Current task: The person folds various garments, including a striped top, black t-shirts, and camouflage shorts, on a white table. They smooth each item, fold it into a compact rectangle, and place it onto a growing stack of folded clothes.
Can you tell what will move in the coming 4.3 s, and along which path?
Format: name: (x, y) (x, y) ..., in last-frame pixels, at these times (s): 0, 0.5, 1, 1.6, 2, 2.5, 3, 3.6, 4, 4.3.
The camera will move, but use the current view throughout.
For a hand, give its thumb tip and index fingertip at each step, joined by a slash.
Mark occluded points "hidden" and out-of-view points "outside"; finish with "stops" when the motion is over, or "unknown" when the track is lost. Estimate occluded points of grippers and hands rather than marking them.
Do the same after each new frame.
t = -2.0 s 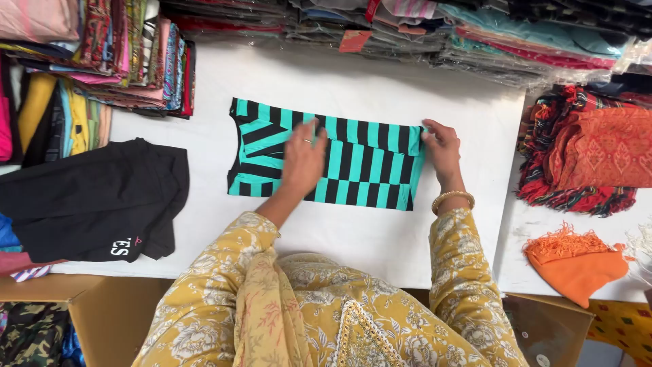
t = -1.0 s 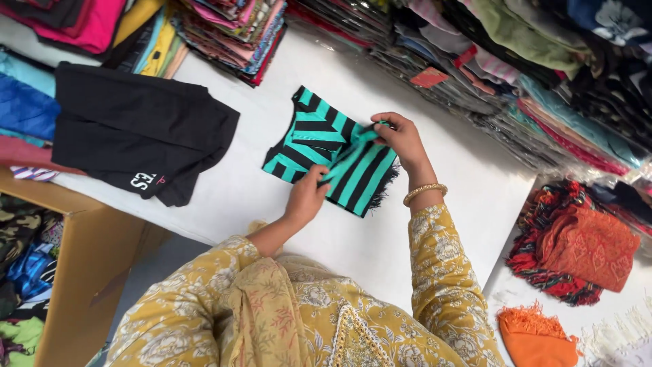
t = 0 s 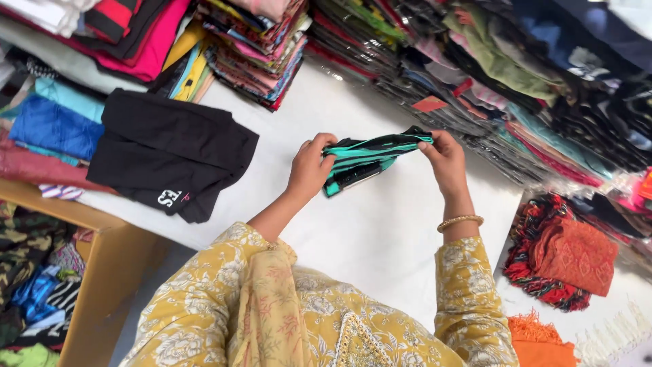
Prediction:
teal and black striped top: (372, 159) (393, 196) (393, 203) (388, 198) (386, 197) (384, 192) (384, 200) (396, 272) (442, 258) outside
left hand: (333, 157)/(333, 141) (350, 212)/(360, 210) (354, 209)/(365, 195) (378, 206)/(388, 180) (377, 206)/(387, 177) (338, 192)/(335, 180) (353, 206)/(347, 194) (347, 233)/(359, 228) (358, 174)/(390, 140) unknown
right hand: (419, 144)/(421, 137) (415, 246)/(415, 236) (430, 231)/(429, 224) (410, 192)/(426, 176) (403, 191)/(421, 174) (413, 232)/(418, 228) (400, 234)/(402, 235) (484, 294)/(459, 259) (634, 304)/(556, 220) outside

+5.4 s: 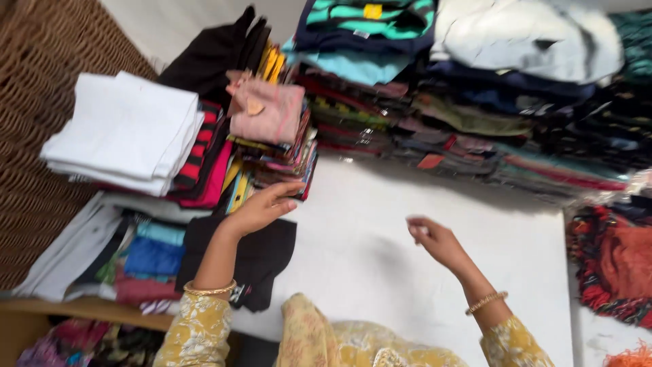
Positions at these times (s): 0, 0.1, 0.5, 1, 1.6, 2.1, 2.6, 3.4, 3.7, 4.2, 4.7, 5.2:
black printed t-shirt: (250, 260) (242, 265) (250, 290) (405, 344) (453, 318) (409, 282) (419, 288) (454, 233) (405, 289) (395, 298) (380, 290) (400, 276)
left hand: (294, 207)/(302, 186) (279, 250)/(271, 217) (329, 266)/(333, 260) (387, 335)/(396, 324) (333, 253)/(339, 242) (307, 297)/(296, 285) (332, 319)/(331, 300) (325, 233)/(326, 216) (290, 325)/(297, 323) (297, 266)/(296, 266) (338, 210)/(321, 198) (327, 189)/(326, 188)
right hand: (411, 229)/(409, 222) (412, 296)/(411, 295) (384, 314)/(384, 294) (546, 339)/(545, 329) (631, 325)/(623, 313) (513, 360)/(516, 363) outside/(499, 362) (614, 304)/(624, 290) outside/(528, 363) (526, 311)/(524, 303) (438, 268)/(440, 253) (502, 230)/(504, 229)

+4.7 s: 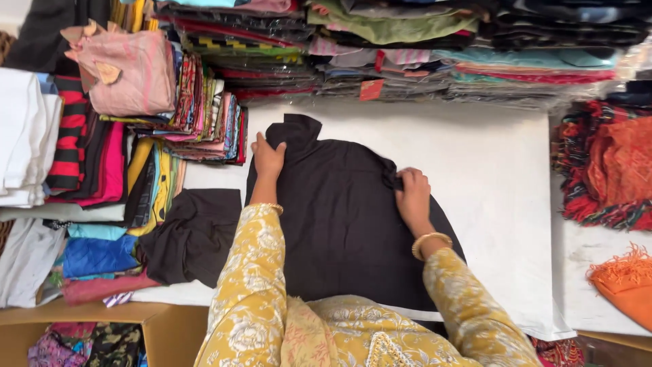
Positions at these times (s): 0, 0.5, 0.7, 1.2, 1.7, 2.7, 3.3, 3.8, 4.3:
black printed t-shirt: (341, 222) (360, 205) (362, 201) (362, 201) (362, 201) (371, 214) (366, 235) (362, 226) (367, 226)
left hand: (282, 145)/(260, 134) (263, 123)/(264, 122) (278, 130)/(260, 114) (296, 182)/(285, 160) (284, 256)/(276, 232) (271, 283)/(267, 263) (261, 314)/(266, 301) (238, 287)/(240, 278) (257, 283)/(252, 277)
right hand: (399, 191)/(399, 174) (471, 133)/(475, 131) (452, 141)/(454, 129) (473, 183)/(493, 169) (461, 261)/(478, 240) (491, 295)/(507, 283) (491, 309)/(497, 295) (494, 299)/(492, 295) (482, 293)/(487, 295)

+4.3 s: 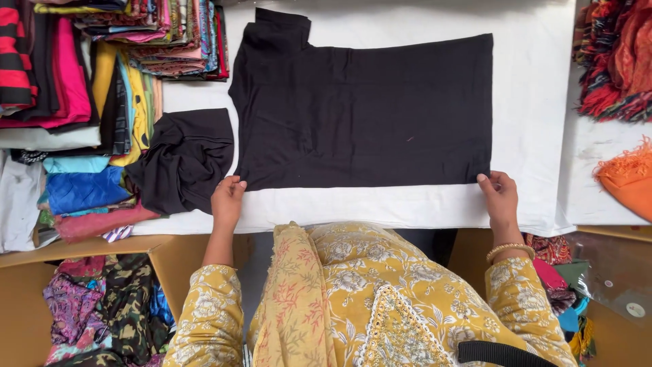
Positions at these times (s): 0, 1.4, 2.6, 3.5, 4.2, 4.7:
black printed t-shirt: (362, 114) (359, 114) (357, 112) (363, 133) (371, 132) (372, 133)
left hand: (246, 184)/(239, 178) (338, 175)/(337, 146) (258, 23)/(245, 2) (245, 128)/(231, 122) (272, 152)/(279, 133) (275, 130)/(276, 124)
right hand: (480, 176)/(484, 177) (372, 172)/(378, 143) (483, 35)/(484, 19) (485, 128)/(482, 116) stops

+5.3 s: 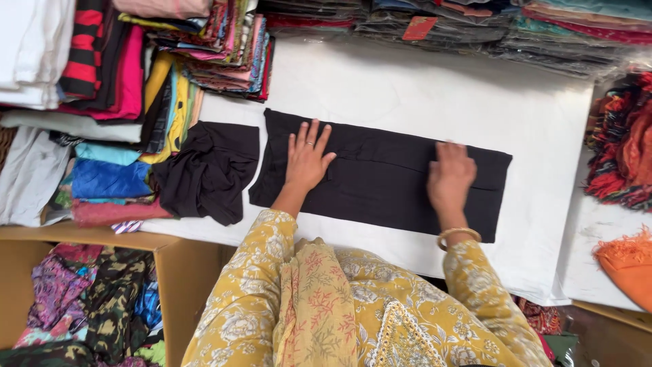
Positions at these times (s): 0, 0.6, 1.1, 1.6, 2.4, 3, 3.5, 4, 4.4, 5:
black printed t-shirt: (382, 176) (382, 176) (382, 176) (366, 171) (372, 185) (371, 186) (379, 188) (377, 182) (377, 182) (368, 176)
left hand: (333, 154)/(328, 126) (319, 138)/(299, 105) (318, 127)/(304, 101) (260, 206)/(246, 197) (273, 141)/(264, 129) (268, 135)/(260, 123) (274, 130)/(278, 124) (316, 146)/(311, 127) (310, 141)/(296, 116) (302, 142)/(289, 120)
right hand: (434, 164)/(440, 145) (489, 150)/(503, 131) (487, 152)/(502, 133) (479, 146)/(498, 127) (509, 167)/(512, 164) (500, 162)/(506, 163) (501, 161)/(504, 155) (463, 159)/(476, 143) (471, 163)/(490, 144) (495, 172)/(512, 159)

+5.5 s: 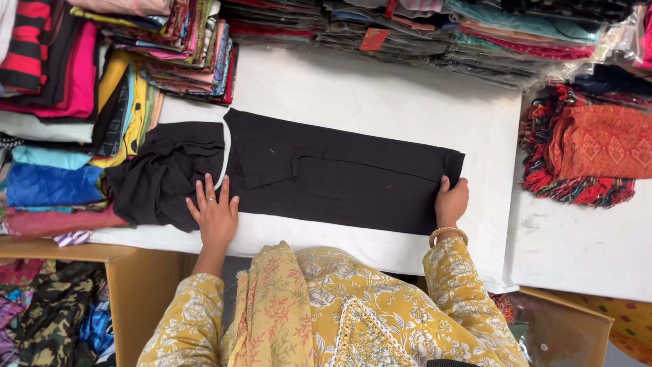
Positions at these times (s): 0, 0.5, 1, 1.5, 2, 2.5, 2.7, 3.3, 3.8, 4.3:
black printed t-shirt: (341, 175) (329, 175) (317, 172) (322, 171) (326, 172) (315, 175) (314, 176) (304, 169) (287, 169) (288, 172)
left hand: (236, 197)/(225, 177) (232, 200)/(222, 180) (234, 200)/(224, 180) (235, 197)/(226, 176) (314, 196)/(313, 170) (401, 246)/(415, 229) (402, 240)/(421, 234) (373, 207)/(358, 206) (237, 204)/(231, 203) (241, 206)/(234, 208)
right hand: (442, 177)/(453, 186) (432, 173)/(439, 177) (438, 177)/(438, 181) (403, 218)/(399, 208) (431, 212)/(421, 201) (415, 155)/(411, 140) (430, 163)/(416, 148) (406, 132)/(400, 129) (253, 117)/(248, 108) (251, 125)/(247, 116)

